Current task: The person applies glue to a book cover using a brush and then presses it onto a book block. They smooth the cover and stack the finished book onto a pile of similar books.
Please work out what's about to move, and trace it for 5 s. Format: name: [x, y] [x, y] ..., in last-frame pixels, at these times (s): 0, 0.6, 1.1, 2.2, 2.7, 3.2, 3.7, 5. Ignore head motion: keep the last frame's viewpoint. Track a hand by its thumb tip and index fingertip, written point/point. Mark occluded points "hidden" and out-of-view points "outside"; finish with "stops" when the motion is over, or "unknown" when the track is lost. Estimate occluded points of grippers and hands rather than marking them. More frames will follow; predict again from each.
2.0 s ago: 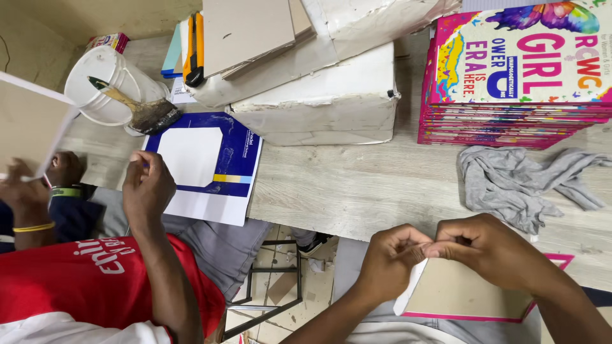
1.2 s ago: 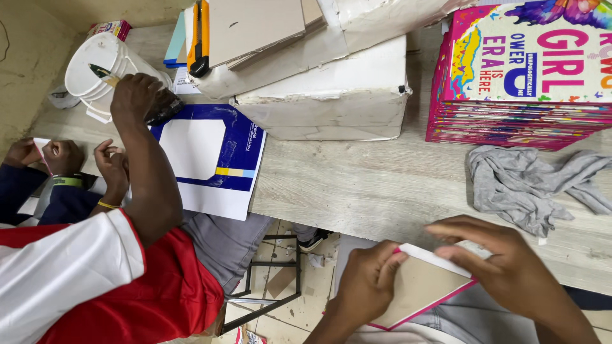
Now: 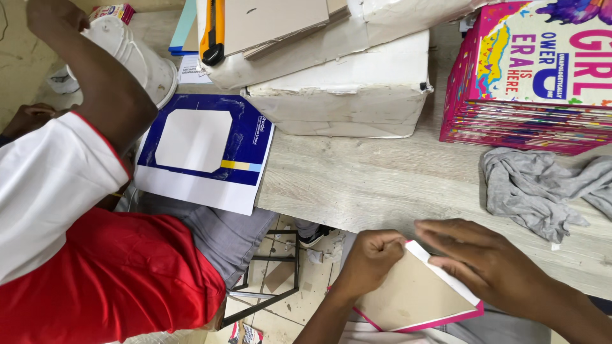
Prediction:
pink-edged cardboard book cover: [417, 291] [407, 284] [410, 231] [390, 226] [383, 222] [382, 223] [383, 223] [386, 227]
grey cloth rag: [538, 189] [538, 189] [538, 189] [538, 189] [503, 191] [442, 158] [438, 149] [554, 186]
left hand: [399, 250]/[392, 265] [378, 235]/[363, 255] [404, 201]/[401, 171] [409, 210]/[416, 191] [402, 204]/[405, 199] [390, 206]/[401, 203] [388, 205]/[402, 201] [323, 236]/[329, 238]
right hand: [436, 272]/[416, 236] [458, 259]/[446, 266] [463, 196]/[453, 188] [480, 200]/[491, 182] [448, 240]/[441, 242] [404, 199]/[406, 198] [405, 183]/[393, 182] [540, 218]/[546, 214]

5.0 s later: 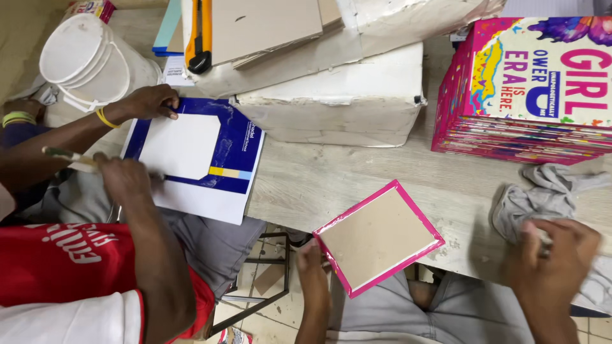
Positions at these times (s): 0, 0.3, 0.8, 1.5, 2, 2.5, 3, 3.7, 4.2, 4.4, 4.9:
pink-edged cardboard book cover: [379, 238] [385, 232] [407, 215] [415, 253] [449, 249] [395, 204] [403, 207] [469, 235] [470, 234] [470, 236] [458, 228]
left hand: [315, 248]/[321, 249] [335, 246]/[340, 254] [334, 215]/[361, 209] [341, 206]/[345, 236] [381, 260]/[396, 244] [341, 248]/[350, 274] [359, 250]/[369, 279] [438, 233]/[468, 223] [442, 232]/[471, 209] [439, 235]/[465, 215] [459, 223]/[447, 228]
right hand: [530, 232]/[536, 228] [439, 193]/[424, 189] [496, 197]/[460, 195] [476, 210]/[482, 243] [520, 203]/[504, 231] [463, 242]/[462, 272] [471, 237]/[460, 254] [484, 241]/[463, 231] [479, 239]/[463, 230] [473, 245]/[460, 230] [471, 233]/[467, 226]

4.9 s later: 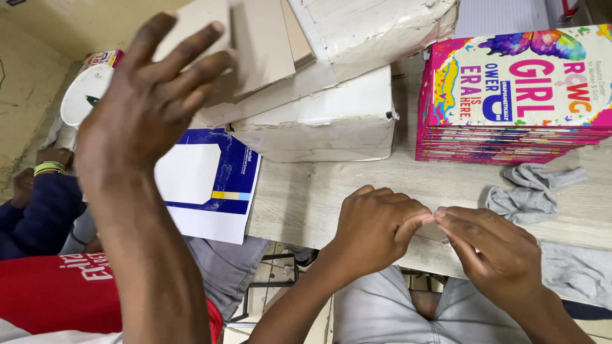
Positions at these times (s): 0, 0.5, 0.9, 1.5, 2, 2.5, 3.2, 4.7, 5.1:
pink-edged cardboard book cover: [432, 227] [435, 226] [419, 263] [399, 247] [398, 248] [401, 246] [400, 245] [398, 236] [396, 236]
grey cloth rag: [529, 198] [529, 198] [529, 198] [529, 198] [529, 198] [529, 198] [529, 198] [529, 198] [444, 163]
left hand: [430, 222]/[423, 228] [409, 219]/[438, 210] [415, 215]/[427, 207] [421, 212]/[423, 202] [417, 213]/[420, 208] [419, 205]/[426, 208] [410, 196]/[414, 197] [411, 224]/[424, 205] [406, 227]/[416, 216]
right hand: [446, 232]/[440, 225] [442, 226]/[436, 220] [461, 227]/[461, 201] [451, 223]/[443, 215] [446, 224]/[457, 226] [438, 225]/[440, 209] [439, 202]/[440, 204] [502, 269]/[513, 252] [410, 198]/[408, 202]

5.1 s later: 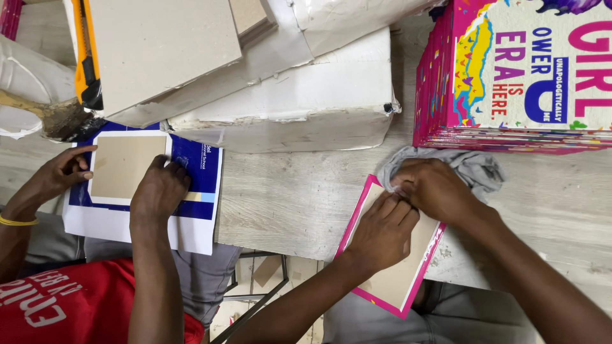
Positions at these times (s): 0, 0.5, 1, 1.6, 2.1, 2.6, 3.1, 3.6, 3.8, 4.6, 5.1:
pink-edged cardboard book cover: [390, 246] [389, 246] [387, 245] [396, 250] [388, 243] [389, 244] [405, 258] [420, 243] [434, 229] [444, 272] outside
grey cloth rag: [457, 169] [438, 161] [436, 164] outside stops
left hand: [402, 232]/[414, 220] [402, 227]/[406, 226] [391, 228]/[400, 222] [320, 253]/[327, 246] [345, 276]/[352, 269] [331, 264]/[339, 253] [339, 273]/[346, 272] [348, 261]/[354, 275] [370, 257]/[375, 222] [334, 251]/[380, 230] [526, 212]/[469, 113]
right hand: [405, 192]/[403, 199] [400, 199]/[395, 201] [396, 189]/[394, 193] [565, 225]/[594, 192] [444, 201]/[457, 222] [468, 251]/[453, 231] [508, 261]/[475, 265] [494, 254]/[474, 232] [513, 224]/[488, 200] [507, 283]/[484, 276] outside

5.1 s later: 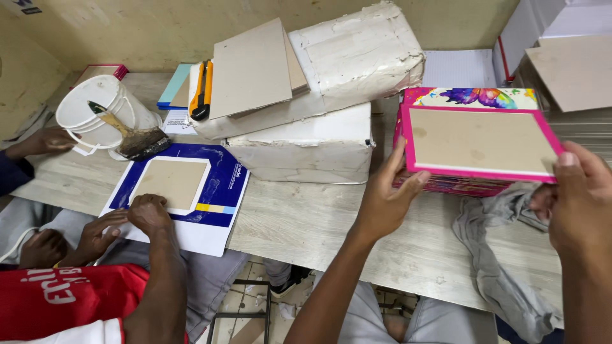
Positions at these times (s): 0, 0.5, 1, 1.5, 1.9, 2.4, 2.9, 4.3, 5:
pink-edged cardboard book cover: [481, 142] [480, 114] [480, 119] [481, 117] [473, 124] [488, 127] [480, 123] stops
stack of pink printed book covers: [464, 153] [464, 153] [470, 157] [471, 157] [465, 163] [477, 164] [474, 157] stops
white-edged cardboard book cover: [172, 184] [172, 184] [172, 184] [172, 184] [172, 184] [172, 184] [172, 184] [304, 242] [414, 278]
left hand: [425, 179]/[403, 140] [433, 152]/[398, 117] [422, 154]/[404, 124] [399, 150]/[409, 124] [388, 144]/[405, 138] [401, 158]/[402, 144] [398, 198]/[393, 183] [292, 279]/[284, 261] [384, 247]/[386, 239]
right hand: [568, 159]/[560, 149] [503, 165]/[565, 138] [513, 166]/[547, 150] [547, 170]/[551, 150] [511, 190]/[501, 205] [524, 190]/[530, 174] [520, 217]/[548, 207] [384, 298]/[380, 285] [445, 263]/[436, 253]

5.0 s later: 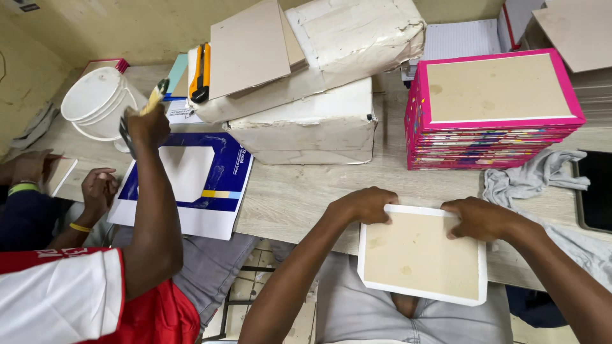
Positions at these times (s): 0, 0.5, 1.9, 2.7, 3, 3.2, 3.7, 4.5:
grey cloth rag: [531, 186] [531, 186] [531, 186] [531, 186] [531, 186] [531, 186] [531, 186] [505, 165]
white-edged cardboard book cover: [422, 254] [415, 230] [416, 228] [418, 231] [417, 230] [416, 231] [414, 232] [404, 235]
left hand: [390, 228]/[392, 220] [384, 200]/[391, 191] [384, 186]/[394, 186] [410, 217]/[413, 191] [406, 206]/[414, 193] [414, 204]/[431, 195] [424, 207]/[433, 196] [421, 235]/[436, 215]
right hand: [452, 241]/[443, 231] [443, 228]/[449, 201] [445, 228]/[448, 199] [445, 227]/[443, 198] [446, 226]/[442, 200] [446, 228]/[443, 201] [443, 233]/[444, 204] [501, 226]/[507, 210]

